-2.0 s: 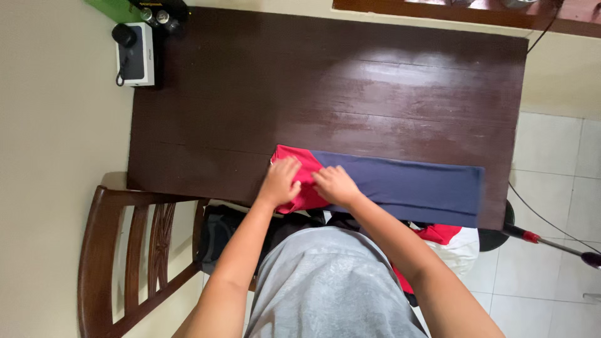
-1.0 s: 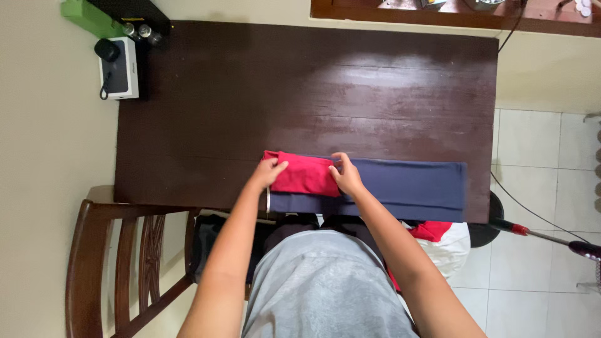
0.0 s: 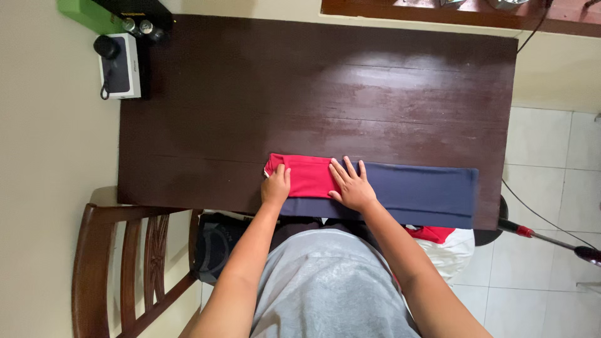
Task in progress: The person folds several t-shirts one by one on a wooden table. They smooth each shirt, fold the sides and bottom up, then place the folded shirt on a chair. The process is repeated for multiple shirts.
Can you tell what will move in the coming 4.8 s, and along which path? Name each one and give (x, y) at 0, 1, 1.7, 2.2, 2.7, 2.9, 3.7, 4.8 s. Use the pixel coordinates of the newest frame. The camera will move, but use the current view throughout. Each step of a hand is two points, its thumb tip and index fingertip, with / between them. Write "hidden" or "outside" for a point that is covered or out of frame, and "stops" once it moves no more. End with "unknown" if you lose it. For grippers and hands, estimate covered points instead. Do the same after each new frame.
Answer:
navy t-shirt with red sleeves: (377, 190) (378, 190) (372, 191) (369, 192) (370, 193) (370, 193) (370, 167) (368, 165)
left hand: (289, 169)/(284, 170) (315, 184)/(288, 152) (302, 170)/(281, 151) (271, 159)/(266, 157) (269, 158)/(265, 156) (264, 159)/(264, 161) (264, 108)/(265, 108) (271, 168)/(265, 163)
right hand: (329, 193)/(331, 165) (329, 196)/(332, 163) (446, 181)/(468, 163) (459, 178)/(465, 169) (465, 175)/(467, 171) (469, 172)/(470, 171) (477, 125)/(475, 123) (430, 181)/(445, 165)

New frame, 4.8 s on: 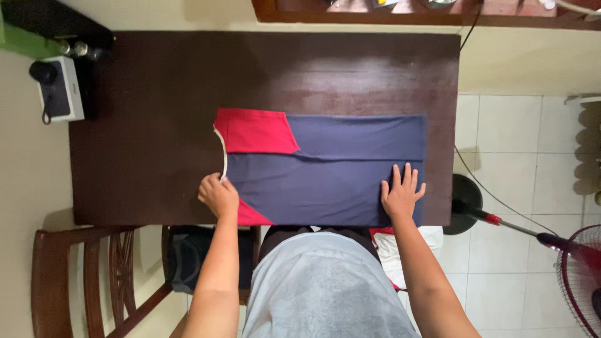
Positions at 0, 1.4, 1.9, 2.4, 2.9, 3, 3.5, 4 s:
navy t-shirt with red sleeves: (321, 171) (321, 166) (323, 166) (322, 163) (321, 159) stops
left hand: (225, 180)/(218, 176) (260, 116)/(242, 100) (224, 185)/(210, 183) (212, 180)/(213, 182) (225, 183)/(221, 192) (218, 186)/(216, 192) (229, 209)/(214, 219) (224, 215)/(230, 220)
right hand: (384, 182)/(397, 166) (394, 123)/(412, 102) (380, 189)/(394, 170) (384, 200)/(400, 185) (387, 216)/(405, 203) (389, 219)/(407, 205) (410, 215)/(409, 219) (411, 222)/(407, 221)

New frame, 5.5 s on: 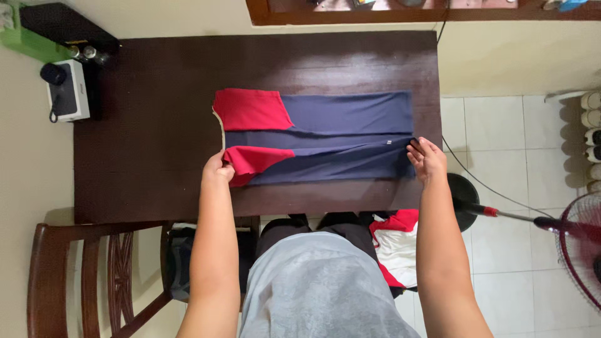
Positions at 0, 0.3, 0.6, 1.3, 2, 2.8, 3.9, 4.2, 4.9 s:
navy t-shirt with red sleeves: (317, 137) (315, 136) (314, 137) (313, 136) (314, 136) (313, 139) stops
left hand: (222, 145)/(228, 143) (191, 146)/(200, 145) (194, 173)/(202, 173) (221, 178)/(218, 183) (219, 177)/(218, 179) (217, 182)/(220, 184) (341, 152)/(339, 147) (338, 144)/(335, 143) (343, 142)/(340, 142)
right hand: (422, 139)/(421, 139) (421, 131)/(427, 125) (418, 152)/(420, 154) (406, 162)/(408, 166) (409, 164)/(410, 167) (409, 171)/(408, 173) (392, 163)/(408, 149) (382, 169)/(396, 150) (382, 170)/(396, 149)

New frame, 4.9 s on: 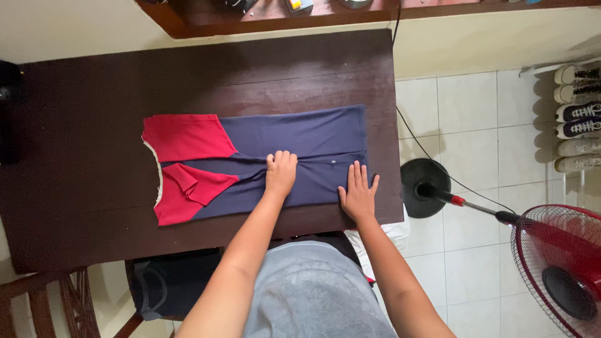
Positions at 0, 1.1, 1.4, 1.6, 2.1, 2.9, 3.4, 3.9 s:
left hand: (296, 161)/(293, 162) (252, 175)/(248, 173) (247, 170)/(248, 167) (262, 183)/(261, 172) (273, 194)/(254, 168) (320, 192)/(312, 160) (258, 204)/(243, 178) (175, 211)/(137, 200)
right hand: (340, 187)/(353, 165) (295, 193)/(298, 169) (297, 194)/(300, 171) (296, 194)/(297, 171) (332, 185)/(345, 159) (330, 189)/(345, 159) (328, 191)/(342, 159) (233, 188)/(240, 186)

